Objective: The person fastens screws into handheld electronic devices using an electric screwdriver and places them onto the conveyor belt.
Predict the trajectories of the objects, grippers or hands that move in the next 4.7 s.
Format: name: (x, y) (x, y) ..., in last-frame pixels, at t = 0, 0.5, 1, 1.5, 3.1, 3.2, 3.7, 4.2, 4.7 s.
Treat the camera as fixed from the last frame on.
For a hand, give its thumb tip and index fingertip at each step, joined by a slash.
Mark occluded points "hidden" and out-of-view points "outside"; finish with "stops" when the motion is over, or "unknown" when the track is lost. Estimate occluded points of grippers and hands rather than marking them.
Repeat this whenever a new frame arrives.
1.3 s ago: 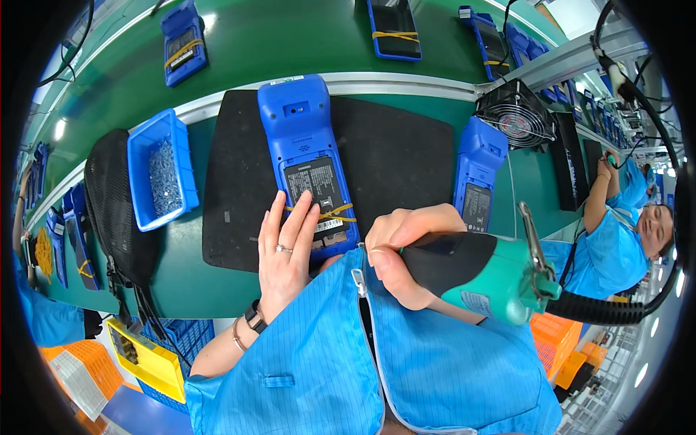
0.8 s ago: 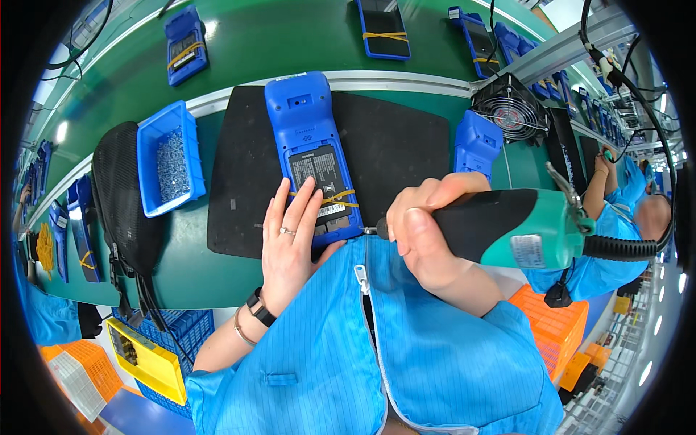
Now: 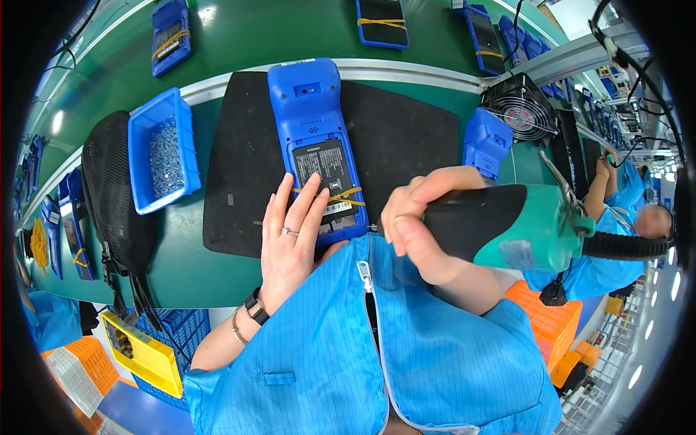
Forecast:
green and black electric screwdriver: (495, 226) (502, 220) (495, 217) (423, 248) (374, 158) (348, 161) (311, 142) (458, 167) (433, 150)
blue handheld terminal with yellow rubber band: (316, 151) (317, 151) (309, 145) (309, 145) (309, 145) (309, 145) (309, 145) (309, 145) (329, 112)
left hand: (339, 242)/(324, 191) (339, 243)/(325, 191) (314, 249)/(290, 199) (316, 250)/(297, 200) (322, 244)/(294, 197) (320, 245)/(293, 200) (311, 235)/(290, 193) (309, 214)/(270, 159) (320, 177)/(321, 112)
right hand: (393, 217)/(415, 191) (397, 213)/(420, 199) (377, 226)/(407, 172) (305, 252)/(294, 213) (285, 166)/(298, 132) (270, 180)/(276, 157) (257, 168)/(266, 150) (415, 170)/(437, 139) (409, 167)/(430, 133)

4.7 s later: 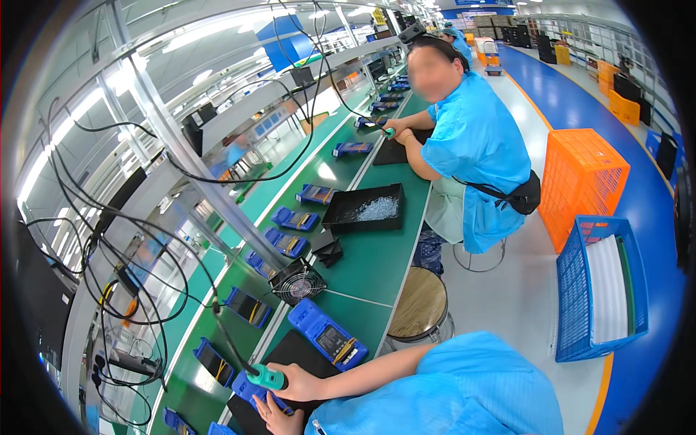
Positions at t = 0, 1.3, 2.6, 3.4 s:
green and black electric screwdriver: (269, 380) (310, 367) (304, 384) (332, 347)
blue handheld terminal with yellow rubber band: (259, 397) (185, 399) (187, 407) (187, 407)
left hand: (301, 415)/(266, 397) (204, 403)/(190, 396) outside (223, 390)/(199, 394)
right hand: (269, 392)/(260, 378) (294, 385)/(288, 374) (295, 395)/(289, 385) (312, 370)/(308, 355)

